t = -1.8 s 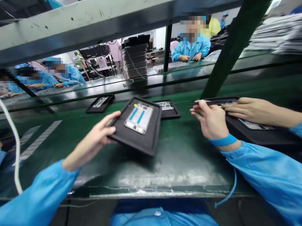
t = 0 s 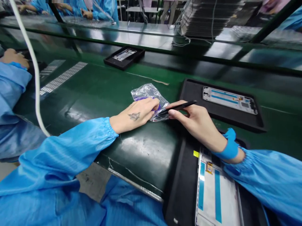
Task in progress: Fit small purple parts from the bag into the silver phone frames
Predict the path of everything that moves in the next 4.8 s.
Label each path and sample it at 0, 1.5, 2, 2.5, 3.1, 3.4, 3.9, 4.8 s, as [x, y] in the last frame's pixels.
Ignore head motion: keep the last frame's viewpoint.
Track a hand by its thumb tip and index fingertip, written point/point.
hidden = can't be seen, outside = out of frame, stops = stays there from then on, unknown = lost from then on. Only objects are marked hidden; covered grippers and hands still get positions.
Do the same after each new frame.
black tweezers: [176, 108] [259, 198] [292, 171] [285, 165] [284, 166] [284, 171] [281, 173] [282, 168]
left hand: [151, 111]/[156, 112] [230, 153]/[204, 151] [190, 140]/[195, 142] [190, 129]/[193, 129] [190, 135]/[191, 135] [180, 135]/[178, 138] [188, 132]/[188, 134] [182, 125]/[186, 129]
right hand: [167, 110]/[164, 109] [235, 179]/[223, 172] [253, 156]/[242, 151] [248, 152]/[240, 147] [245, 153]/[238, 150] [246, 157]/[240, 152] [247, 159]/[240, 154] [252, 159]/[244, 152]

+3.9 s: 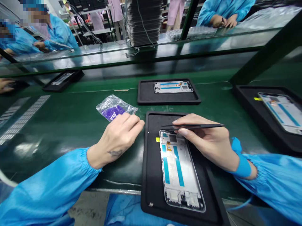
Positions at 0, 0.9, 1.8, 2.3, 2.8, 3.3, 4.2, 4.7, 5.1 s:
black tweezers: [193, 127] [192, 123] [180, 122] [175, 122] [177, 121] [180, 121] [195, 123] [191, 121] [186, 118]
left hand: [137, 124]/[141, 124] [136, 119]/[140, 121] [152, 131]/[152, 129] [150, 133]/[152, 132] [150, 131]/[152, 130] [151, 132]/[155, 122] [177, 196]/[178, 188] [174, 209]/[184, 198] [181, 217]/[191, 200]
right hand: [177, 127]/[173, 125] [178, 125]/[174, 123] [165, 124]/[162, 124] [163, 124]/[162, 124] [163, 123]/[162, 122] [167, 123]/[165, 123] [181, 123]/[180, 125] [180, 122]/[178, 122] [176, 118]/[175, 119]

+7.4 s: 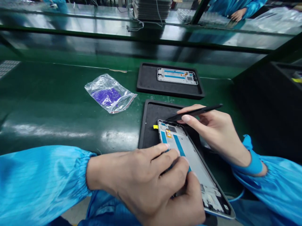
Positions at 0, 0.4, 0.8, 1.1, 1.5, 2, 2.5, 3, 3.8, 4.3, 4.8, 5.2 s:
black foam tray: [176, 157] [176, 157] [176, 157] [176, 157] [176, 157] [176, 157] [176, 157] [188, 166] [115, 51] [115, 51] [58, 25] [58, 25]
silver phone frame: [190, 165] [190, 165] [189, 165] [190, 165] [184, 166] [173, 155] [172, 156] [185, 162] [117, 47] [114, 48] [57, 24] [57, 24]
black foam tray: [170, 80] [170, 80] [170, 80] [170, 80] [170, 80] [170, 80] [170, 80] [170, 80] [176, 79] [177, 105] [171, 142] [174, 142]
silver phone frame: [177, 76] [177, 76] [177, 76] [177, 76] [177, 76] [177, 76] [177, 76] [177, 76] [183, 75] [180, 94] [158, 122] [162, 128]
black tweezers: [194, 113] [193, 112] [194, 114] [193, 114] [195, 113] [199, 112] [206, 110] [209, 110] [145, 76] [173, 138] [199, 157] [129, 105]
clear bag of purple parts: [109, 94] [109, 94] [109, 94] [109, 94] [109, 94] [109, 94] [109, 94] [109, 94] [109, 94] [109, 94] [100, 87] [102, 88]
left hand: [186, 190]/[187, 178] [187, 189]/[187, 179] [185, 186]/[187, 175] [187, 191]/[187, 173] [177, 200]/[193, 183] [168, 183]/[184, 175] [145, 150]/[145, 142] [155, 157]/[140, 135] [107, 41]/[105, 44] [114, 41]/[112, 38] [119, 102]/[125, 100] [111, 102]/[121, 102]
right hand: [180, 115]/[178, 115] [180, 114]/[178, 114] [180, 116]/[177, 115] [180, 115]/[177, 114] [184, 114]/[181, 114] [188, 112]/[183, 110] [195, 109]/[188, 106] [202, 106]/[191, 104] [140, 81]/[143, 75] [179, 136]/[178, 139] [188, 140]/[167, 137] [133, 103]/[121, 100]

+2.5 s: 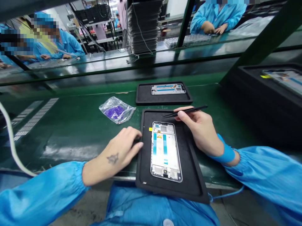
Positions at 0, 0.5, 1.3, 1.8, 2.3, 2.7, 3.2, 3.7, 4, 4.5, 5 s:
black foam tray: [168, 154] [174, 153] [118, 81] [118, 81] [87, 80] stops
silver phone frame: [166, 151] [171, 151] [119, 79] [117, 80] [87, 80] stops
black foam tray: [164, 94] [164, 94] [167, 93] [170, 113] [166, 141] stops
silver phone frame: [168, 89] [168, 89] [173, 89] [170, 104] [154, 126] [157, 129] stops
black tweezers: [185, 112] [187, 112] [142, 94] [168, 139] [178, 144] [131, 117] [127, 118] [130, 122] [133, 121] [136, 120] [150, 117]
clear bag of purple parts: [117, 110] [117, 110] [117, 110] [117, 110] [109, 106] [111, 107] [111, 106] [115, 106] stops
left hand: [143, 147]/[144, 143] [151, 150]/[140, 138] [113, 76]/[112, 78] [118, 75]/[116, 74] [123, 115]/[127, 114] [117, 116]/[124, 115] [115, 114]/[121, 116] [117, 117]/[121, 116] [117, 120]/[122, 120] [123, 112]/[125, 115] [126, 111]/[127, 116]
right hand: [176, 112]/[174, 111] [179, 109]/[175, 109] [139, 99]/[140, 94] [172, 136]/[172, 139] [171, 134]/[155, 133] [133, 115]/[125, 114] [130, 117]/[127, 118] [133, 119]/[130, 120] [136, 119]/[131, 121] [138, 117]/[131, 119] [148, 117]/[136, 117]

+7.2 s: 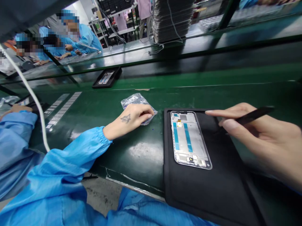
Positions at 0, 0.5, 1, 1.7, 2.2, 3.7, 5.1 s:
black foam tray: [203, 162] [200, 161] [199, 180] [197, 175] stops
silver phone frame: [189, 139] [188, 139] [196, 171] stops
black tweezers: [245, 118] [219, 175] [239, 212] [228, 151] [232, 122] [210, 114] [197, 116]
small purple part: hidden [166, 122] [171, 129] [171, 129] [170, 129] [174, 130] [173, 130]
left hand: [152, 116]/[154, 118] [168, 125]/[167, 121] [173, 127]/[175, 125] [147, 123]/[151, 124] [173, 126]/[172, 126] [174, 130]/[176, 129] [170, 130]/[177, 129]
right hand: [218, 118]/[206, 116] [207, 168]/[183, 154] [224, 203]/[196, 179] [206, 148]/[194, 137] [211, 121]/[200, 114] [188, 118]/[185, 117] [182, 119]/[183, 123]

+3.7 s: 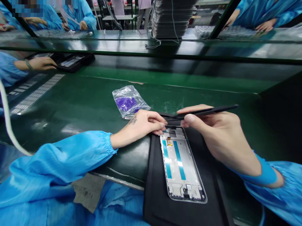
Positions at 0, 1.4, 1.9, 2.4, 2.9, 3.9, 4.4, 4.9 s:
silver phone frame: [181, 163] [181, 163] [181, 163] [179, 157] [185, 157] [185, 166] stops
black tweezers: [202, 112] [190, 113] [196, 113] [209, 106] [214, 108] [191, 119] stops
small purple part: [165, 125] [165, 125] [165, 123] [176, 118] [178, 118] hidden hidden hidden
left hand: [165, 125]/[167, 124] [161, 125]/[168, 124] [164, 123]/[170, 120] [190, 209]/[210, 202] outside outside outside outside
right hand: [182, 115]/[178, 114] [175, 115]/[175, 119] [180, 117]/[181, 123] [190, 110]/[188, 115] [193, 111]/[190, 113] [177, 123]/[175, 124] [178, 126]/[174, 125] [177, 124]/[174, 123]

